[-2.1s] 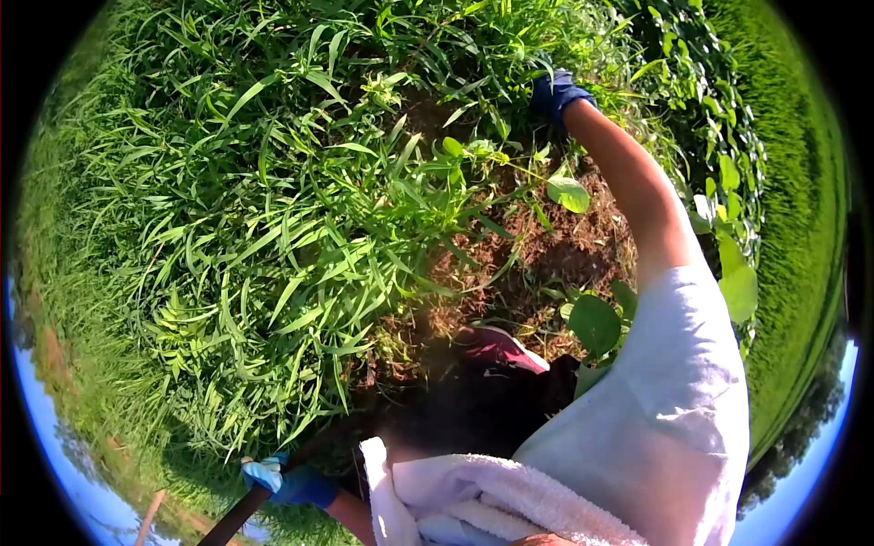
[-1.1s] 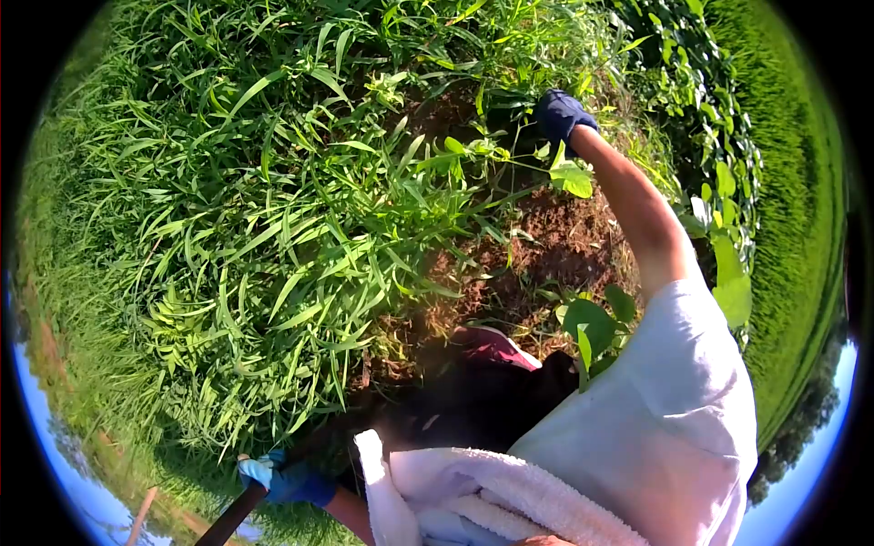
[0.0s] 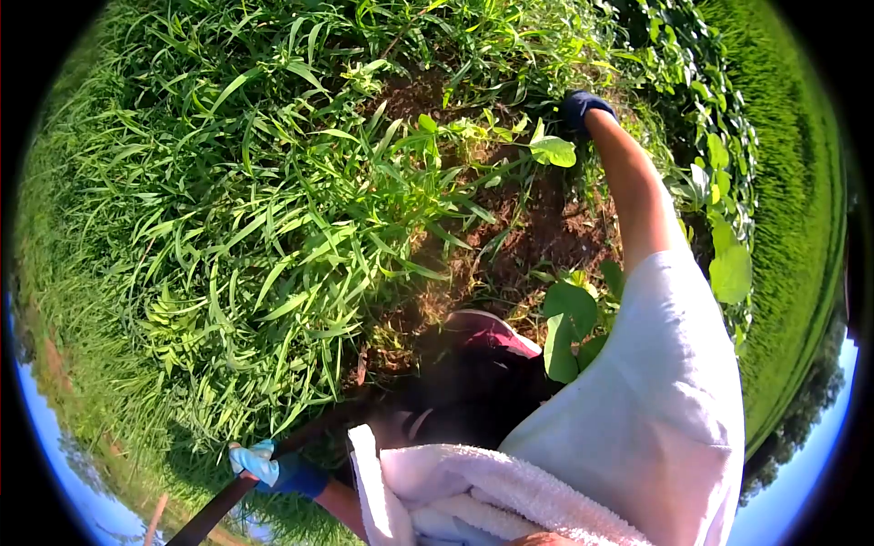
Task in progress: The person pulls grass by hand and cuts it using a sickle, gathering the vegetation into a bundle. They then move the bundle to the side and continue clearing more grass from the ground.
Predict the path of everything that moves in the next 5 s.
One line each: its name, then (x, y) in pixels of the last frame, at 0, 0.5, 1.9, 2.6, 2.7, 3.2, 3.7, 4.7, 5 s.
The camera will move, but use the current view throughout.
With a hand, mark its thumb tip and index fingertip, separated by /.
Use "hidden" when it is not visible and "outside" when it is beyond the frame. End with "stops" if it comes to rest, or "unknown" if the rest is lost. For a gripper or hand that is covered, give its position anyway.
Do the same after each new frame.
long wooden-handled sickle: (251, 476) (247, 473) (241, 463) (251, 475) (252, 476) (247, 471) (242, 462) (229, 447) (233, 455)
bundle of grass and weeds: (560, 87) (533, 57) (572, 183) (473, 33) (471, 30) (482, 42) (552, 85) (474, 31) (563, 118)
left hand: (242, 459)/(238, 445) (246, 458)/(239, 442) (235, 449)/(253, 445) (246, 453)/(266, 460) (242, 453)/(258, 456) (235, 445)/(233, 440) (230, 437)/(223, 427) (231, 421)/(213, 417) (223, 431)/(218, 427)
right hand: (566, 123)/(572, 120) (536, 93)/(543, 88) (578, 185)/(581, 179) (476, 71)/(482, 69) (476, 72)/(483, 68) (484, 69)/(489, 65) (559, 101)/(562, 100) (458, 48)/(469, 53) (559, 129)/(561, 120)

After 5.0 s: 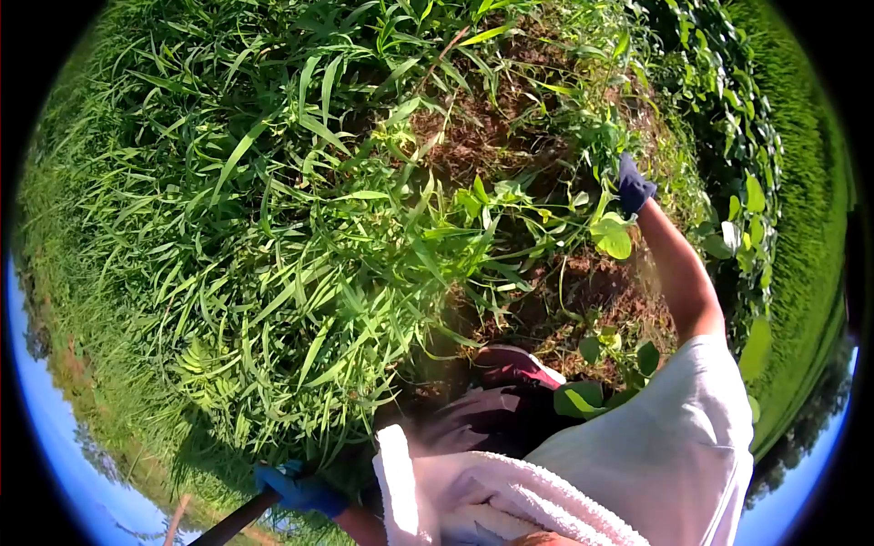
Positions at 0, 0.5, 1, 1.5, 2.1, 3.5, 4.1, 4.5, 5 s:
long wooden-handled sickle: (276, 491) (277, 491) (293, 498) (314, 514) (351, 528) (344, 517) outside outside outside
bundle of grass and weeds: (601, 147) (587, 91) (607, 280) (488, 338) (427, 292) (470, 197) (347, 266) outside hidden
left hand: (266, 472)/(259, 465) (272, 470)/(260, 464) (278, 482)/(285, 478) (303, 504)/(293, 491) (342, 516)/(338, 511) (336, 511)/(331, 507) outside outside outside
right hand: (597, 159)/(598, 148) (597, 97)/(608, 89) (627, 290)/(629, 278) (532, 349)/(533, 343) (455, 314)/(460, 293) (480, 198)/(477, 181) (326, 270)/(326, 242) outside (418, 415)/(421, 399)

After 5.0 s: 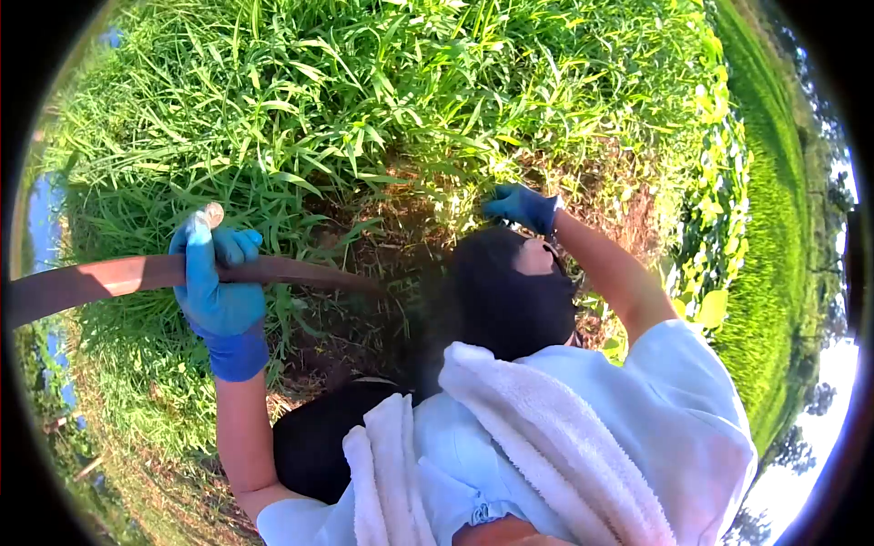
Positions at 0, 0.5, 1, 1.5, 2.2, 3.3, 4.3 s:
long wooden-handled sickle: (239, 269) (286, 210) (281, 195) (276, 186) (219, 193) (276, 194) (271, 200)
small handful of leafy weeds: hidden (552, 130) (565, 133) (542, 231) (388, 141) hidden hidden
bundle of long grass blades: hidden hidden hidden hidden hidden (530, 109) (555, 87)
left hand: (192, 235)/(206, 209) (288, 179)/(295, 174) (279, 162)/(289, 163) (269, 154)/(278, 156) (265, 197)/(261, 178) (275, 162)/(282, 173) (266, 167)/(276, 174)
right hand: (483, 209)/(483, 210) (531, 143)/(550, 139) (550, 142)/(549, 142) (547, 251)/(559, 254) (432, 181)/(431, 169) (541, 118)/(540, 118) (545, 99)/(556, 97)

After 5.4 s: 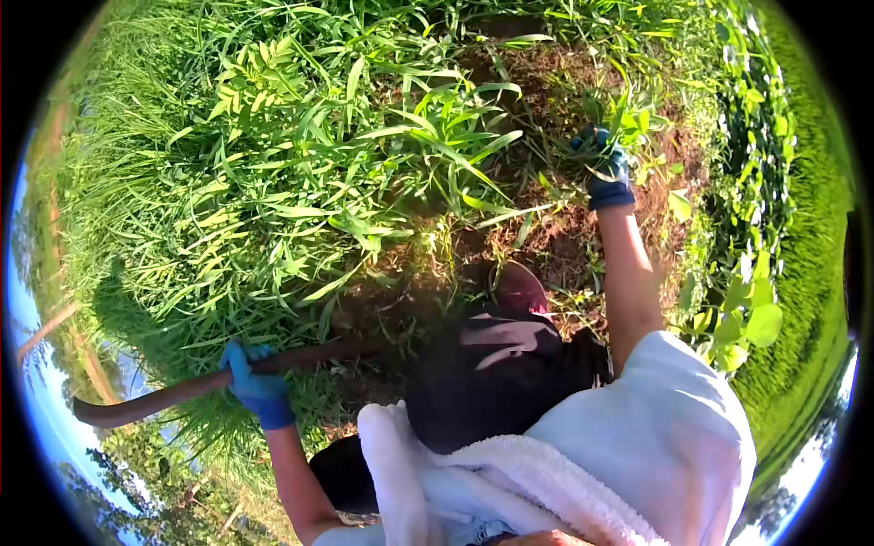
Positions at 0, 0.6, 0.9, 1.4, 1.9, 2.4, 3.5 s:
long wooden-handled sickle: (249, 370) (246, 369) (246, 365) (251, 369) (248, 359) (246, 361) (242, 345)
bundle of long grass blades: (612, 123) (436, 122) (626, 115) (396, 179) (496, 117) (571, 65) (423, 108)
left hand: (229, 347)/(242, 345) (229, 348)/(237, 340) (228, 343)/(236, 338) (233, 348)/(239, 339) (231, 339)/(234, 328) (231, 337)/(235, 328) (240, 321)/(242, 311)
right hand: (603, 130)/(594, 129) (452, 126)/(456, 118) (598, 125)/(584, 121) (417, 188)/(415, 177) (500, 169)/(520, 143) (562, 108)/(558, 108) (454, 167)/(450, 162)

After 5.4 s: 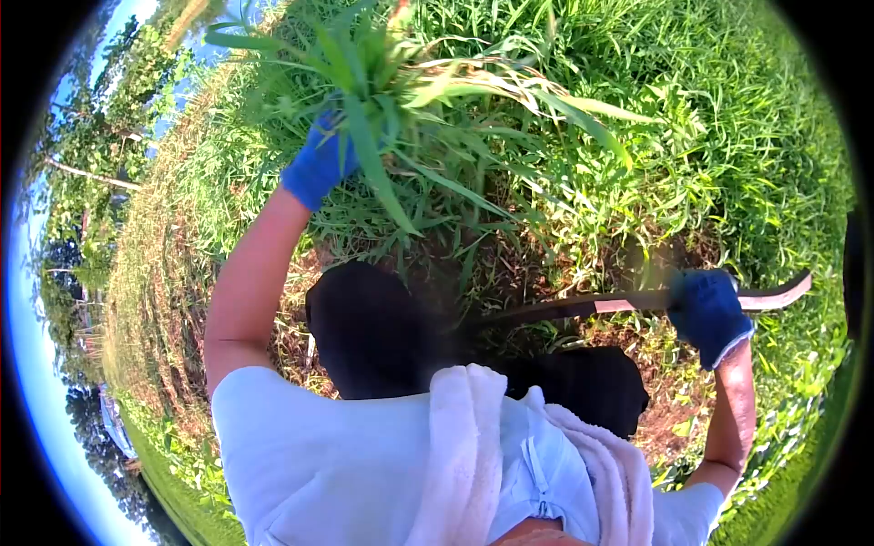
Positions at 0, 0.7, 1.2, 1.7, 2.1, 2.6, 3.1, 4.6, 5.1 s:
long wooden-handled sickle: (635, 302) (723, 327) (723, 326) (692, 320) (694, 314) (689, 316) (705, 320) (710, 285) (708, 282)
tuft of green grass: hidden (594, 192) (619, 190) (550, 253) (577, 194) (530, 302) hidden hidden hidden
clump of grass with roots: hidden hidden hidden hidden hidden hidden hidden (669, 186) (688, 189)
left hand: (357, 140)/(362, 132) (421, 260)/(411, 265) (615, 222)/(623, 210) (577, 284)/(577, 279) (583, 222)/(589, 207) (557, 289)/(550, 281) (550, 291)/(554, 289) (659, 213)/(657, 210) (690, 190)/(688, 187)
right hand: (670, 298)/(673, 287) (712, 372)/(705, 378) (706, 370)/(703, 378) (679, 355)/(677, 364) (682, 345)/(679, 353) (679, 347)/(676, 355) (694, 329)/(693, 339) (708, 277)/(701, 283) (702, 276)/(696, 282)

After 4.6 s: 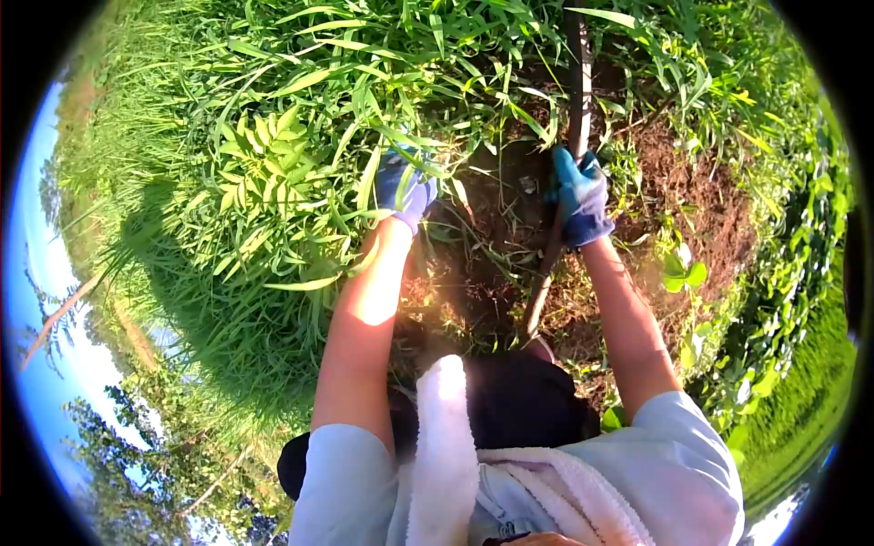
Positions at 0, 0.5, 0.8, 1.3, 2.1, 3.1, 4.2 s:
long wooden-handled sickle: (576, 150) (574, 139) (575, 147) (574, 152) (593, 176) (460, 236) (427, 232)
clump of grass with roots: (407, 123) (428, 83) (439, 202) (389, 151) (362, 171) (289, 168) (273, 192)
left hand: (433, 163)/(432, 157) (430, 83)/(428, 80) (457, 226)/(456, 208) (397, 188)/(392, 182) (372, 229)/(372, 217) (326, 198)/(310, 163) (305, 219)/(309, 217)
right hand: (559, 150)/(563, 162) (556, 148)/(559, 159) (556, 149)/(560, 161) (555, 149)/(559, 159) (575, 171)/(575, 167) (464, 273)/(472, 283) (450, 281)/(468, 272)

